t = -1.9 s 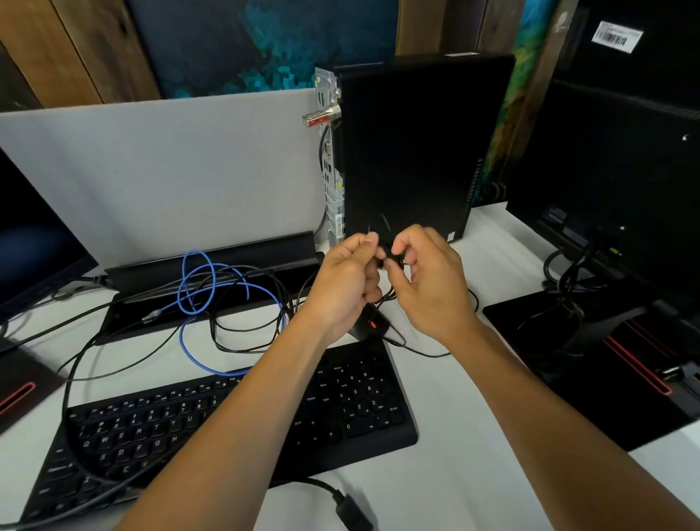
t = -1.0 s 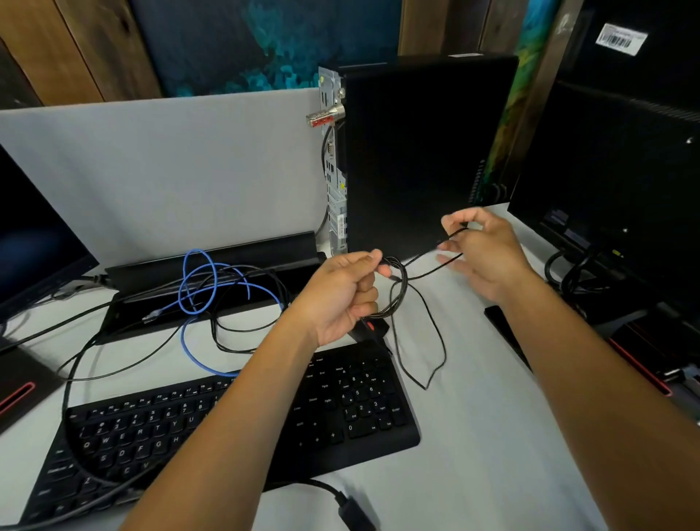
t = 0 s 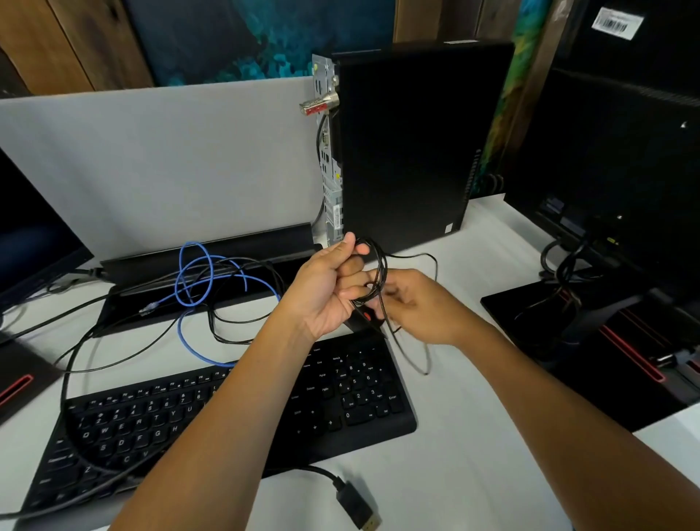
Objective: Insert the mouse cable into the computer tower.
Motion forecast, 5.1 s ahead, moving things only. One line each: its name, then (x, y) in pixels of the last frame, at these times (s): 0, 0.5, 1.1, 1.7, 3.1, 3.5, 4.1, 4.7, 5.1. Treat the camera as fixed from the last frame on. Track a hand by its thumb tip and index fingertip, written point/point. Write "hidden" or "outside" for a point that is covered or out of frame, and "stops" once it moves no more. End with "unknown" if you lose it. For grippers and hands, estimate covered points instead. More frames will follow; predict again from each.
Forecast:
thin black USB mouse cable: (377, 270) (365, 270) (373, 270) (370, 279) (370, 266) (371, 274) (408, 268) (380, 249) (363, 233)
left hand: (352, 236)/(364, 251) (335, 238)/(350, 252) (341, 243)/(359, 253) (341, 245)/(355, 258) (333, 254)/(342, 261) (339, 254)/(349, 267) (385, 263)/(395, 274) (341, 234)/(355, 244) (338, 233)/(351, 226)
right hand: (370, 300)/(356, 303) (443, 277)/(443, 231) (383, 280)/(394, 249) (453, 244)/(448, 232) (434, 235)/(462, 265) (442, 247)/(441, 242) (431, 154)/(429, 160) (390, 156)/(394, 173) (355, 258)/(383, 263)

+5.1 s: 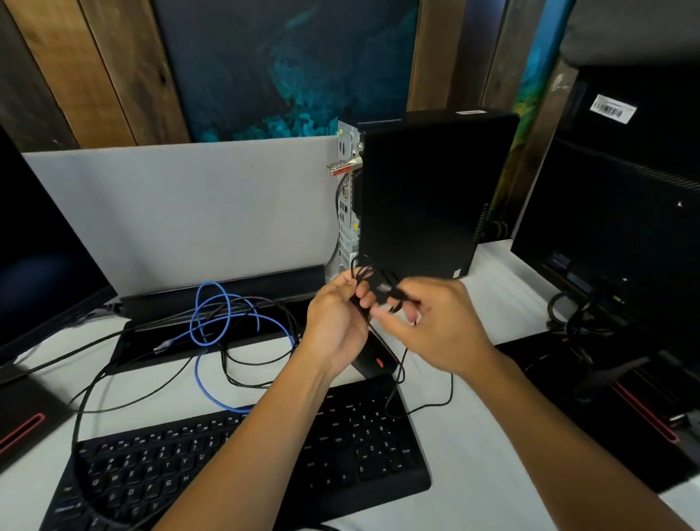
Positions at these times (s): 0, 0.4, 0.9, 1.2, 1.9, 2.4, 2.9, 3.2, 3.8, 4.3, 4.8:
black wired mouse with red wheel: (375, 358) (375, 358) (375, 358) (375, 358) (375, 358) (375, 358) (375, 358) (375, 358) (398, 341) (373, 350) (373, 350)
thin black USB mouse cable: (382, 285) (384, 277) (383, 288) (374, 285) (389, 301) (370, 311) (332, 283) (376, 316) (393, 312) (344, 302) (328, 296)
left hand: (356, 282)/(371, 278) (350, 274)/(367, 263) (350, 247)/(360, 273) (353, 252)/(353, 271) (364, 273)/(379, 287) (352, 282)/(356, 308) (311, 263)/(331, 277) (373, 295)/(372, 318) (365, 300)/(376, 305) (319, 296)/(329, 301) (305, 292)/(318, 296)
right hand: (375, 309)/(401, 315) (376, 334)/(389, 346) (393, 344)/(407, 351) (411, 329)/(418, 295) (379, 333)/(364, 293) (397, 270)/(393, 262) (405, 189)/(391, 169) (390, 215)/(377, 200) (415, 336)/(412, 319) (398, 276)/(396, 266) (377, 173)/(367, 162)

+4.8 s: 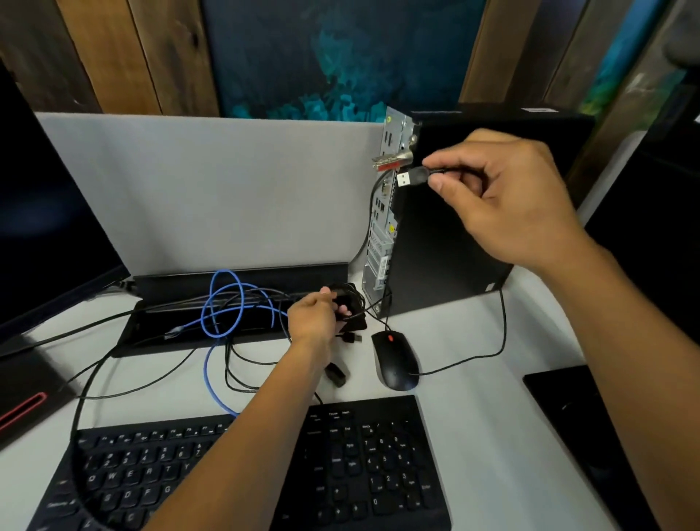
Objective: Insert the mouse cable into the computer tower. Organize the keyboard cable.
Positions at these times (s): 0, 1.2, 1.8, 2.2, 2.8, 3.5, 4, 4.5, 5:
black wired mouse with red wheel: (396, 359) (396, 359) (396, 359) (396, 359) (396, 359) (399, 368) (416, 362) (461, 373) (447, 372)
thin black USB mouse cable: (354, 303) (354, 303) (444, 342) (402, 303) (392, 306) (386, 289) (421, 290) (366, 327) (365, 321)
left hand: (327, 291)/(340, 298) (333, 300)/(338, 306) (346, 196)/(363, 215) (362, 208)/(367, 210) (368, 197)/(369, 207) (417, 370)/(409, 358) (402, 351)/(410, 353) (334, 308)/(338, 312) (344, 312)/(335, 319)
right hand: (434, 174)/(423, 160) (370, 176)/(366, 174) (366, 194)/(370, 189) (412, 123)/(412, 101) (411, 121)/(413, 103) (420, 366)/(414, 343) (412, 376)/(396, 357) (455, 381)/(464, 377) (448, 369)/(452, 361)

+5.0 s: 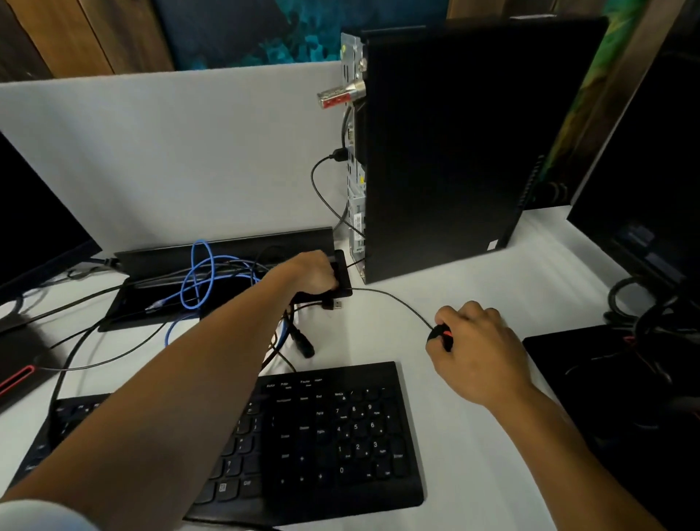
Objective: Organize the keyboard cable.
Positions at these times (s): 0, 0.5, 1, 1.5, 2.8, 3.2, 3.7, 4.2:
thin black USB mouse cable: (354, 288) (352, 287) (331, 227) (312, 252) (331, 257) (338, 269) (337, 253) (308, 242)
left hand: (331, 280)/(322, 287) (329, 290)/(335, 303) (319, 231)/(321, 252) (339, 253)/(320, 283) (309, 283)/(305, 285) (324, 282)/(316, 279) (349, 272)/(348, 264) (312, 251)/(312, 268)
right hand: (434, 334)/(442, 325) (430, 330)/(437, 323) (429, 327)/(436, 320) (425, 329)/(434, 321) (416, 333)/(433, 317) (416, 334)/(435, 319) (422, 333)/(444, 320) (418, 342)/(438, 328)

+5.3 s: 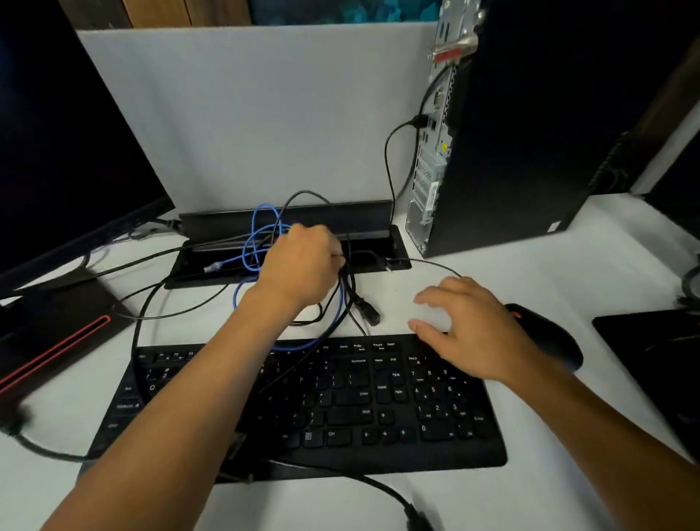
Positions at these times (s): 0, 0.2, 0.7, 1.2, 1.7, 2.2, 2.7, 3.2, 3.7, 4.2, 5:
black USB keyboard cable: (305, 195) (361, 232) (330, 201) (393, 322) (424, 346) (355, 310) (343, 284) (335, 296) (338, 232) (301, 281) (342, 320)
left hand: (334, 255)/(324, 271) (372, 248)/(366, 261) (213, 271)/(237, 283) (233, 283)/(235, 308) (370, 466)/(441, 415) (271, 313)/(290, 310) (171, 243)/(194, 235) (302, 293)/(304, 290) (266, 246)/(300, 268) (265, 219)/(303, 200) (335, 287)/(353, 339)
right hand: (409, 322)/(415, 305) (385, 287)/(394, 213) (479, 211)/(460, 280) (488, 279)/(490, 312) (404, 318)/(382, 259) (433, 280)/(426, 307) (563, 257)/(555, 239) (358, 289)/(356, 308) (429, 265)/(418, 276) (329, 360)/(345, 365) (347, 324)/(359, 319)

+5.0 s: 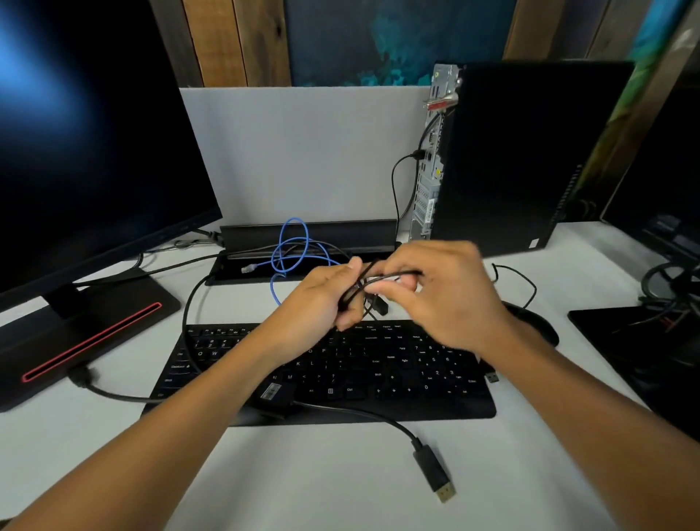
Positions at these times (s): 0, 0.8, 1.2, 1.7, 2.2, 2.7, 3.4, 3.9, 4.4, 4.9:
black USB keyboard cable: (365, 280) (332, 275) (387, 289) (360, 250) (300, 250) (295, 244) (326, 228) (332, 228) (337, 234) (354, 232)
left hand: (360, 259)/(371, 307) (317, 249)/(315, 218) (372, 277)/(398, 295) (327, 246)/(347, 242) (263, 240)/(272, 247) (259, 240)/(267, 246) (286, 225)/(309, 214) (299, 236)/(323, 229) (296, 227)/(300, 246) (326, 227)/(341, 234)
right hand: (370, 280)/(378, 279) (381, 327)/(361, 311) (395, 267)/(407, 267) (406, 290)/(420, 295) (463, 244)/(465, 246) (451, 263)/(459, 288) (401, 308)/(410, 314) (449, 247)/(437, 229) (443, 278)/(424, 252) (413, 311)/(397, 321)

